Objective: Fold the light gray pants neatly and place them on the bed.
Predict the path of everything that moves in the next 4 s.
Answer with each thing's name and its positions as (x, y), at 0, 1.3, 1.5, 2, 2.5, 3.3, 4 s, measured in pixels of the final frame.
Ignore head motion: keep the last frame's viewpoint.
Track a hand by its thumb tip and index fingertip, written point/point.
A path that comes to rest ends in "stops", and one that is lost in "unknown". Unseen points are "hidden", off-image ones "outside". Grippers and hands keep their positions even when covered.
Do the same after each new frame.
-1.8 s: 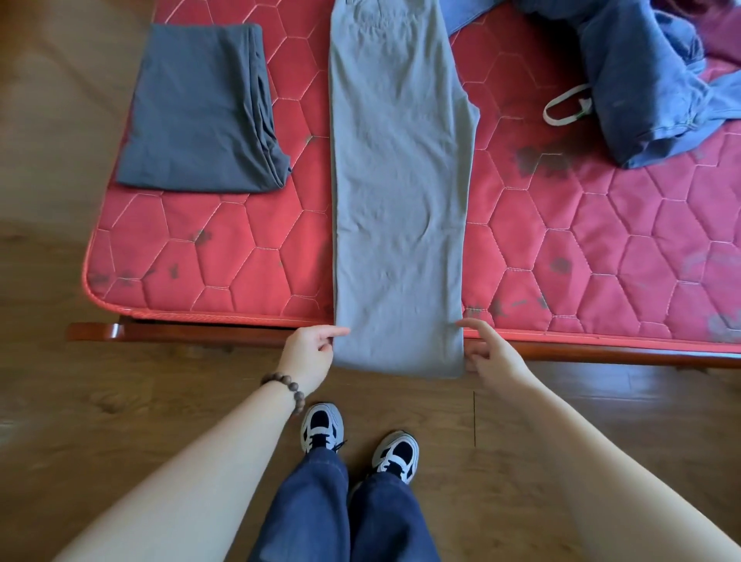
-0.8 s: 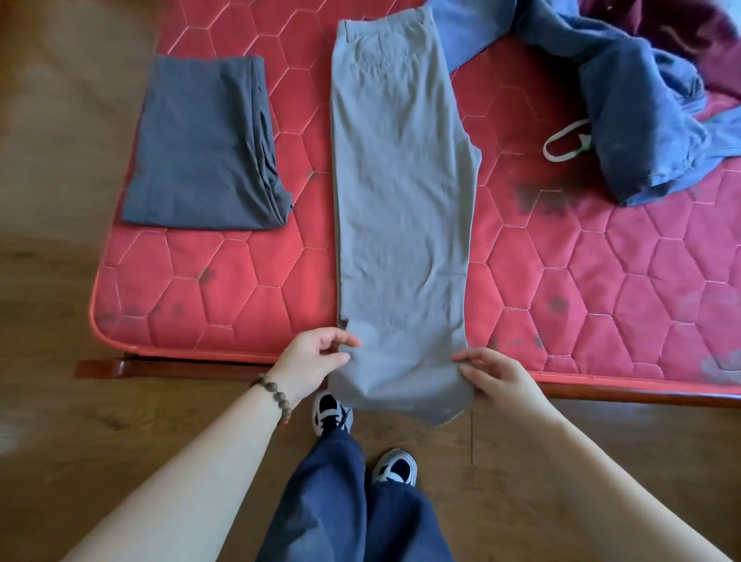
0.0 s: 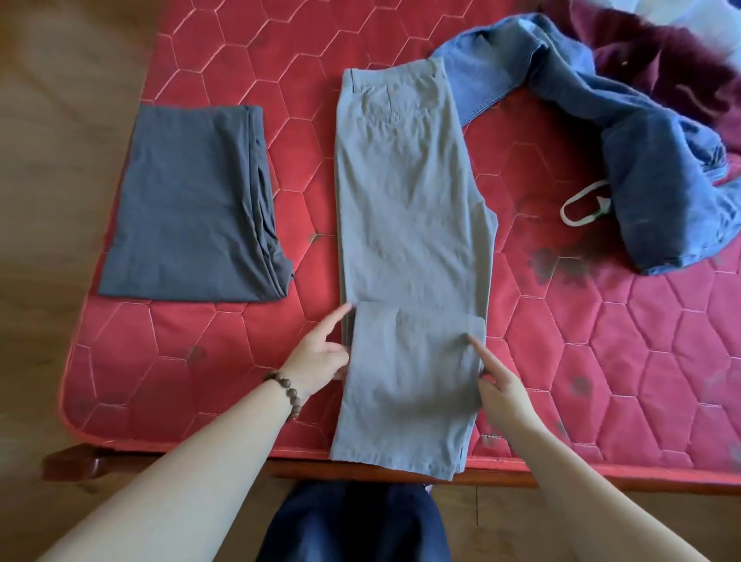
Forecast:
light gray pants: (412, 272) (417, 236) (417, 234) (412, 234) (416, 230) (416, 251) (415, 264)
left hand: (343, 360)/(351, 305) (365, 231)/(355, 219) (368, 209)/(358, 198) (362, 203)/(359, 217) (370, 306)/(370, 302) (365, 383)/(367, 371) (361, 373)/(360, 384)
right hand: (486, 381)/(466, 333) (460, 239)/(463, 242) (465, 222)/(468, 215) (458, 217)/(466, 217) (446, 291)/(464, 308) (461, 364)/(459, 373) (458, 372)/(458, 375)

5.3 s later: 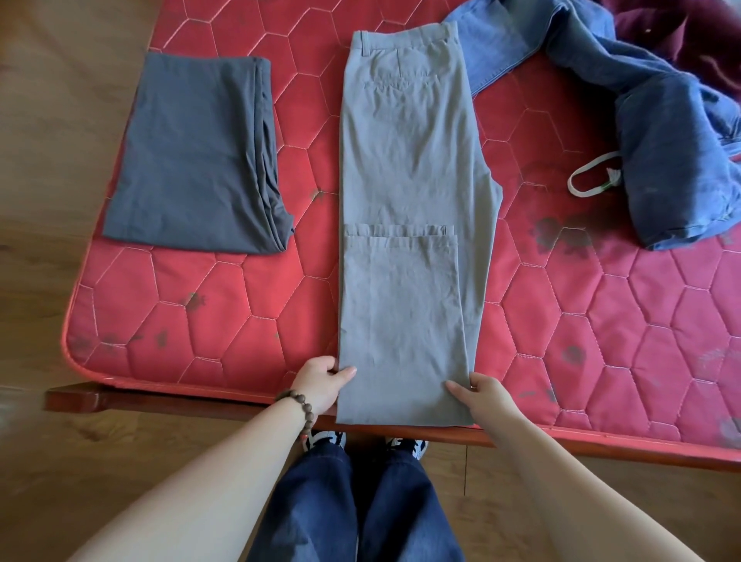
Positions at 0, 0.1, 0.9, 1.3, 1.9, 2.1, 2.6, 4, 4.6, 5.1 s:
light gray pants: (413, 229) (413, 229) (412, 234) (412, 234) (412, 234) (412, 234) (412, 234) (409, 159) (412, 151) (414, 141)
left hand: (354, 366)/(341, 384) (354, 360)/(334, 375) (397, 309)/(396, 270) (382, 286)/(374, 245) (390, 394)/(387, 348) (400, 413)/(388, 353) (335, 357)/(363, 339) (352, 191)/(355, 197) (352, 134)/(352, 142) (356, 118)/(344, 138)
right hand: (445, 382)/(446, 386) (443, 378)/(446, 385) (400, 299)/(401, 268) (430, 281)/(446, 245) (424, 382)/(420, 344) (404, 394)/(404, 353) (494, 366)/(461, 330) (453, 188)/(458, 204) (465, 127)/(476, 136) (465, 119)/(465, 119)

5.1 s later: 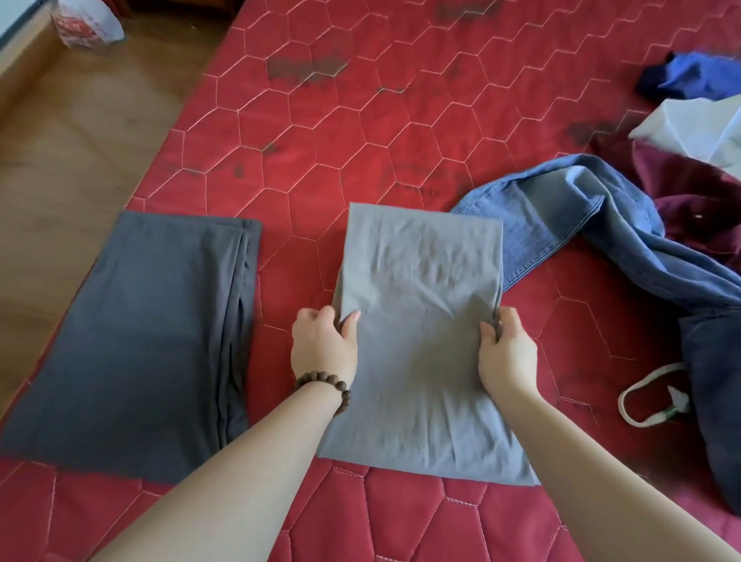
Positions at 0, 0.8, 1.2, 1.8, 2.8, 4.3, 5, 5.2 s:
light gray pants: (421, 345) (379, 380) (386, 372) (386, 372) (386, 372) (180, 393) hidden hidden
folded dark gray pants: (148, 345) (148, 345) (148, 345) (156, 353) (390, 374) (172, 380) (162, 382) (162, 382)
left hand: (350, 308)/(333, 331) (305, 350)/(293, 373) (219, 360)/(198, 324) (95, 357)/(71, 367) (325, 402)/(299, 408) (111, 417)/(97, 382) (193, 420)/(192, 357) (206, 401)/(198, 335)
right hand: (487, 321)/(487, 323) (438, 374)/(462, 341) (344, 370)/(367, 324) (194, 370)/(256, 332) (457, 418)/(479, 387) (214, 438)/(272, 405) (204, 459)/(203, 394) (221, 423)/(239, 360)

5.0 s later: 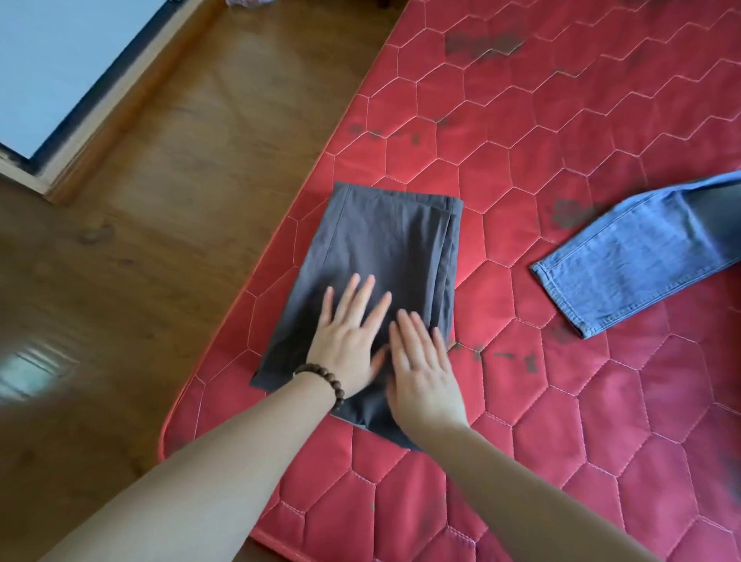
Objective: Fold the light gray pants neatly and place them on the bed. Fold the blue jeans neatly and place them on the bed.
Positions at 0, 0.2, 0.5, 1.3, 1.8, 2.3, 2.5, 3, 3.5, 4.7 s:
blue jeans with white drawstring: (648, 249) (648, 249) (648, 249) (648, 249) (648, 249) (648, 249) outside outside outside hidden
left hand: (382, 346)/(385, 295) (389, 334)/(385, 279) (378, 253)/(389, 222) (352, 346)/(358, 304) (547, 369)/(548, 333) outside outside outside/(739, 540) outside unknown
right hand: (393, 378)/(396, 326) (399, 353)/(414, 306) (398, 275)/(399, 233) (388, 380)/(413, 332) (620, 424)/(633, 382) outside outside outside outside unknown

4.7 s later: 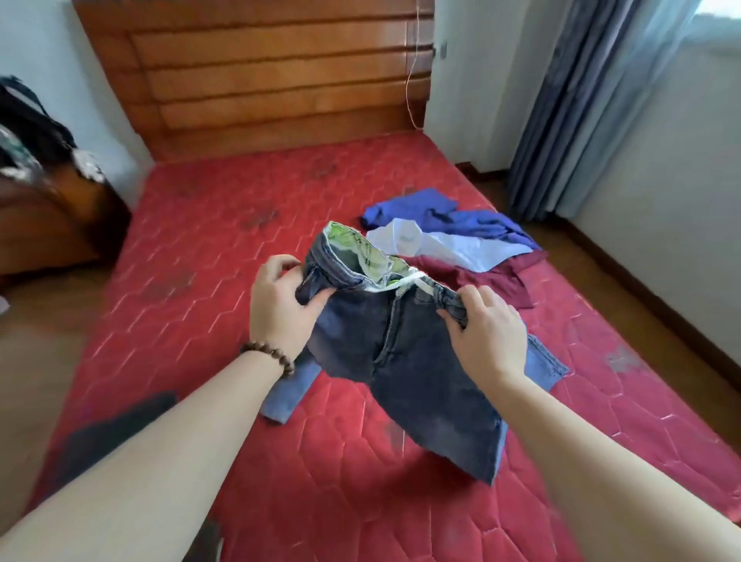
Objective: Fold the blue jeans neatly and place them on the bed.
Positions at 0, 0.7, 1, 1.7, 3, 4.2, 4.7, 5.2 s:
blue jeans with white drawstring: (411, 353) outside outside outside outside outside outside hidden

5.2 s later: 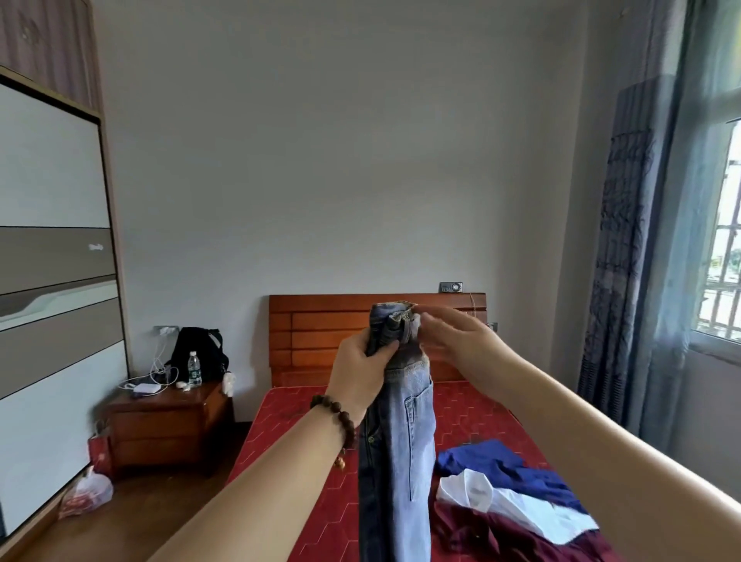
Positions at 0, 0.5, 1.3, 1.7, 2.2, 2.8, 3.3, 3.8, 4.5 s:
blue jeans with white drawstring: (397, 446) (430, 455) (428, 476) (443, 489) (437, 520) (441, 492) (413, 524) (377, 534) outside
left hand: (397, 339)/(404, 332) (402, 325)/(386, 313) (408, 323)/(407, 317) (415, 367)/(405, 353) (409, 387)/(409, 384) (381, 457)/(380, 463) (411, 364)/(385, 323) (358, 344)/(368, 350) (341, 382)/(361, 387)
right hand: (416, 314)/(410, 308) (408, 315)/(412, 304) (407, 329)/(407, 314) (419, 344)/(420, 333) (444, 373)/(444, 364) (432, 325)/(441, 313) (390, 346)/(396, 334) (500, 393)/(488, 370) (492, 424)/(471, 397)

